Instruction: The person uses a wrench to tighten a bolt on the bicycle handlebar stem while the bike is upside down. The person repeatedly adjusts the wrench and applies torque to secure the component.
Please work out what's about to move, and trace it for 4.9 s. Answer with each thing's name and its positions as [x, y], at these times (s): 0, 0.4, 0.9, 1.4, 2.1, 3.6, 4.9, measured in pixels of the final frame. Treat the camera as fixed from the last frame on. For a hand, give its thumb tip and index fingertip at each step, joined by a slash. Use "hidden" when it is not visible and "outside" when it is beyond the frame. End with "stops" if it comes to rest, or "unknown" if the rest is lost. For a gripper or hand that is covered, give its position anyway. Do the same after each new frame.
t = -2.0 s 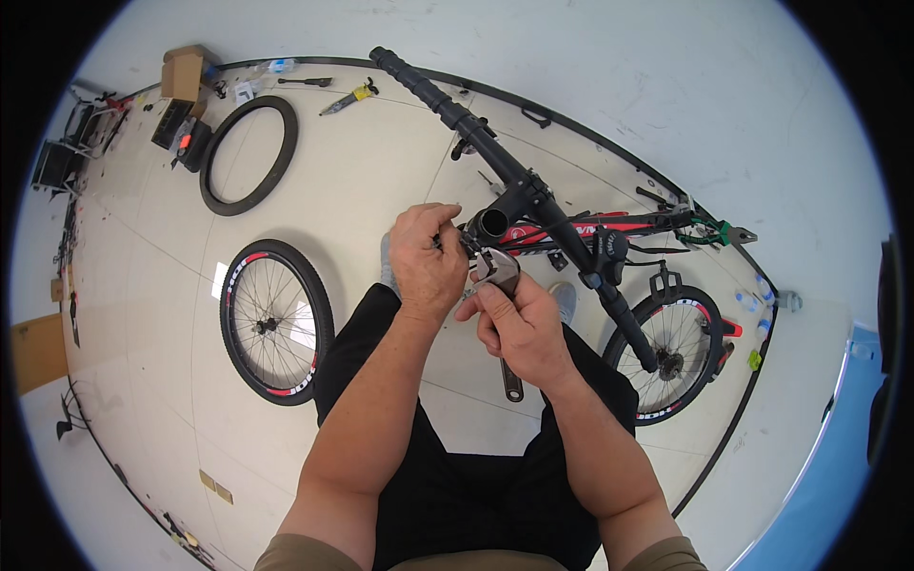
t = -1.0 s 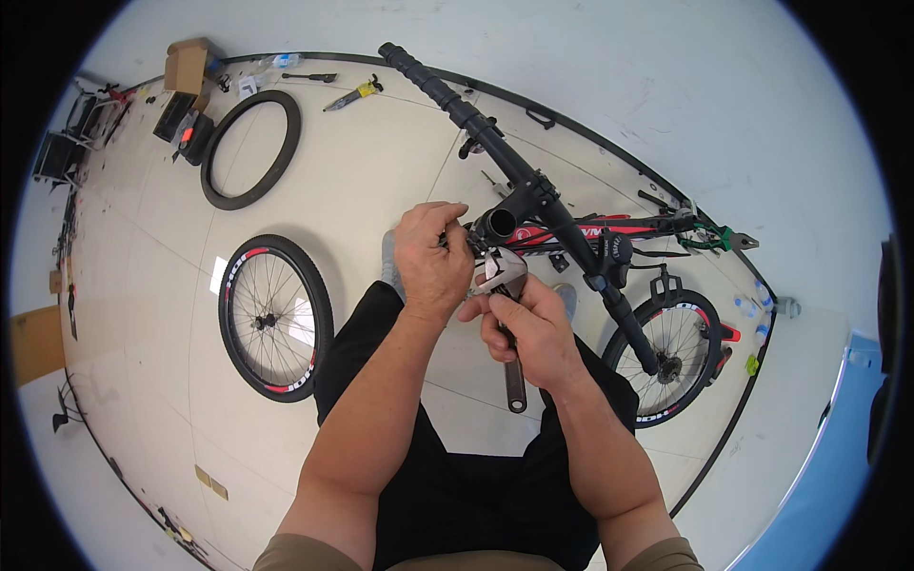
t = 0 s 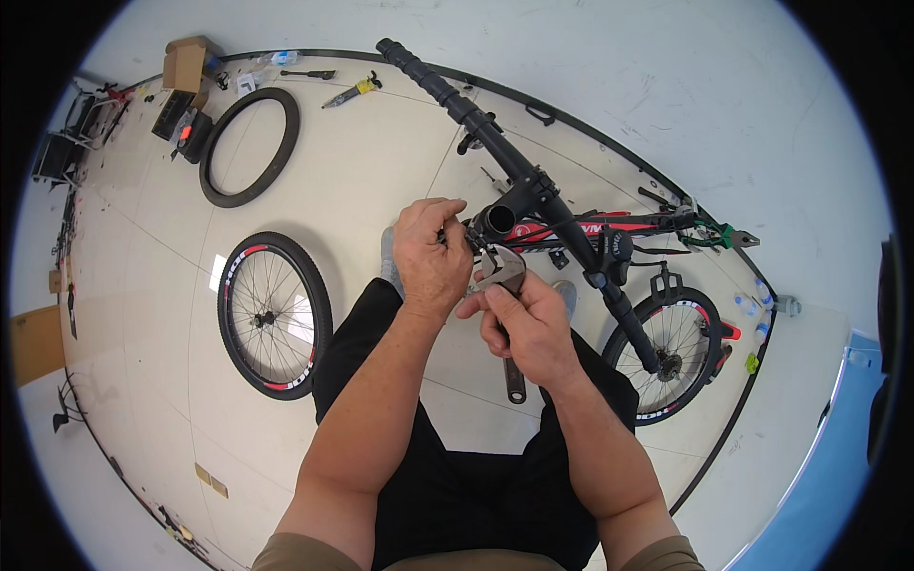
adjustable wrench: [506, 317] [504, 316] [505, 319] [509, 314] [510, 285] [508, 322] [510, 320]
right hand: [495, 287]/[479, 285] [491, 283]/[481, 290] [491, 285]/[478, 288] [486, 283]/[482, 288] [492, 283]/[501, 278] [513, 278]/[479, 282] [497, 277]/[476, 286]

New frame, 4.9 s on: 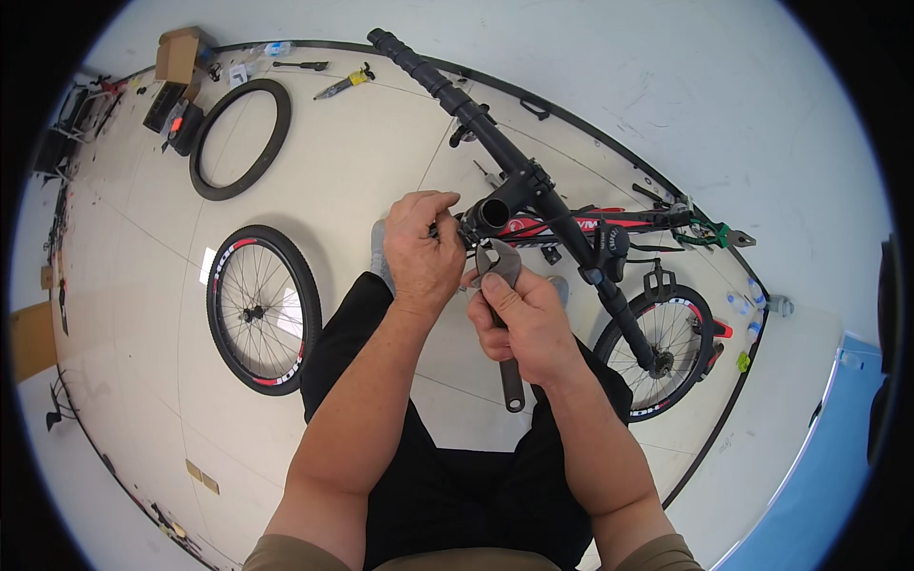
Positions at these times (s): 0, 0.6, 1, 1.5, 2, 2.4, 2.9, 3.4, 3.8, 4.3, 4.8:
adjustable wrench: [503, 317] [509, 276] [505, 324] [507, 320] [510, 319] [510, 316] [507, 319] [505, 320] [504, 320] [504, 320] [511, 282]
right hand: [490, 272]/[469, 282] [498, 275]/[503, 270] [493, 281]/[471, 292] [496, 274]/[469, 286] [497, 286]/[472, 281] [494, 278]/[470, 280] [499, 283]/[475, 279] [500, 285]/[472, 286] [499, 280]/[474, 291] [491, 281]/[465, 287] [484, 284]/[493, 285]

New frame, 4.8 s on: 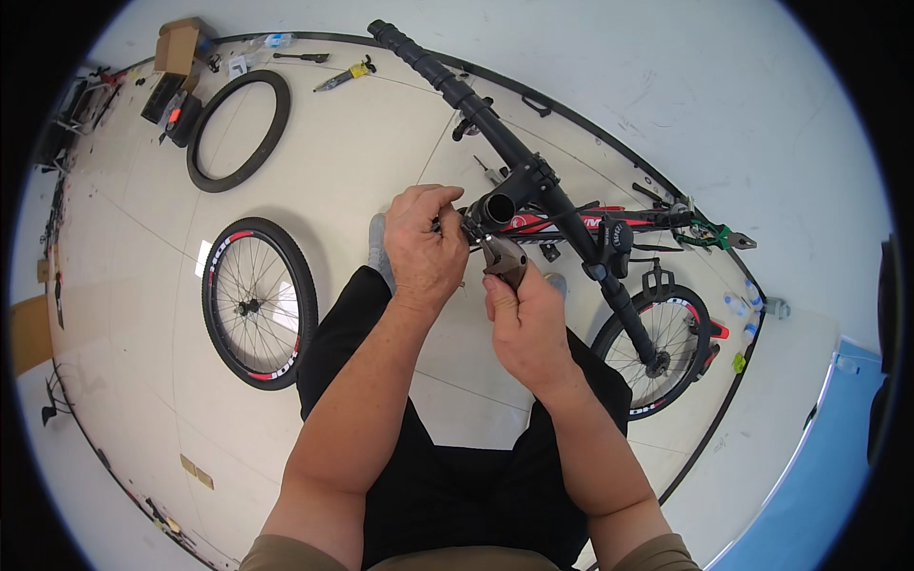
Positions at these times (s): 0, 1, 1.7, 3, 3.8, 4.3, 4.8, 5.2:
adjustable wrench: [511, 278] [511, 317] stops
right hand: [484, 280]/[493, 282] [512, 269]/[469, 286] [508, 265]/[470, 284] [496, 280]/[472, 295] [497, 281]/[468, 288] [504, 279]/[470, 279] [494, 268]/[466, 287] [495, 270]/[467, 282]

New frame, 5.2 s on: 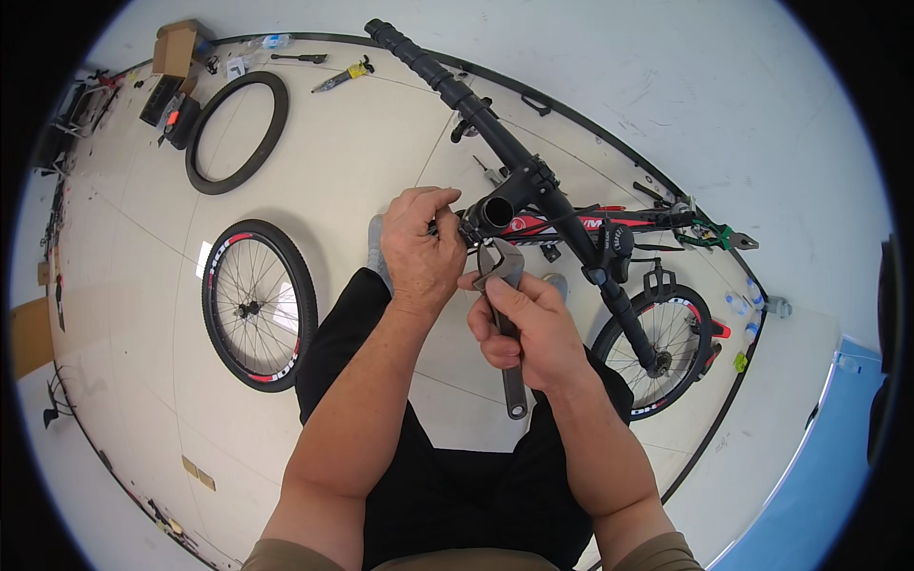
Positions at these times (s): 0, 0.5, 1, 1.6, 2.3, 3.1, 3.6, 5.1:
adjustable wrench: [506, 320] [508, 317] [517, 281] [512, 321] [511, 317] [511, 279] [512, 282] [512, 321]
right hand: [495, 273]/[467, 286] [490, 281]/[472, 286] [498, 287]/[495, 283] [503, 287]/[472, 288] [495, 290]/[475, 288] [497, 285]/[494, 271] [497, 289]/[489, 286] [500, 285]/[474, 292]

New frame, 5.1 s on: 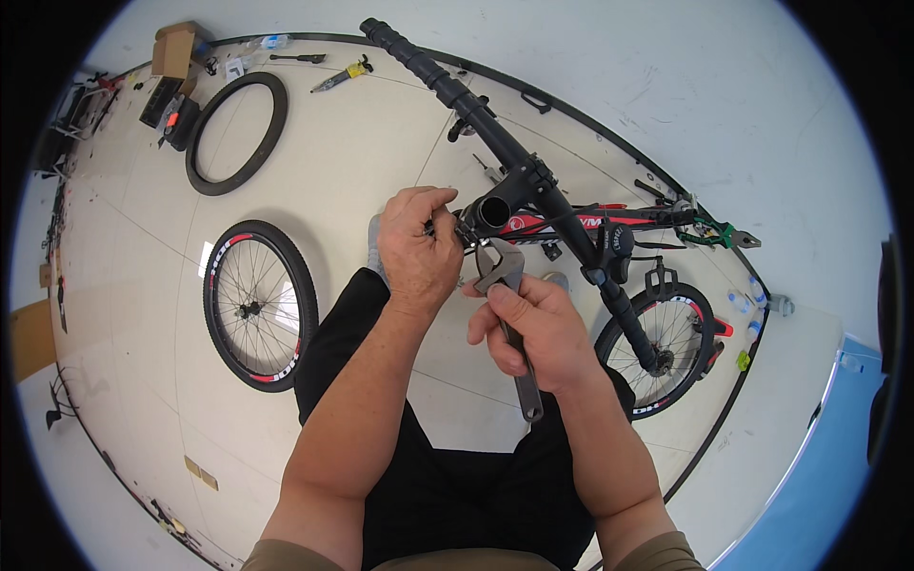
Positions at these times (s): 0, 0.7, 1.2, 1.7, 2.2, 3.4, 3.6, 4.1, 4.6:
adjustable wrench: [510, 321] [509, 326] [510, 320] [509, 280] [531, 265] [523, 258] [521, 259] [501, 280] [507, 303]
left hand: [442, 208]/[451, 197] [442, 207]/[450, 196] [439, 202]/[447, 194] [439, 205]/[450, 195] [458, 206]/[467, 195] [455, 213]/[468, 190] [471, 238]/[483, 195] [474, 239]/[474, 193] [462, 236]/[464, 192]
right hand: [498, 285]/[472, 292] [498, 294]/[470, 301] [494, 290]/[471, 289] [495, 288]/[495, 287] [520, 279]/[523, 267] [519, 270]/[524, 240] [516, 273]/[519, 239] [491, 292]/[494, 268] [494, 282]/[484, 291]

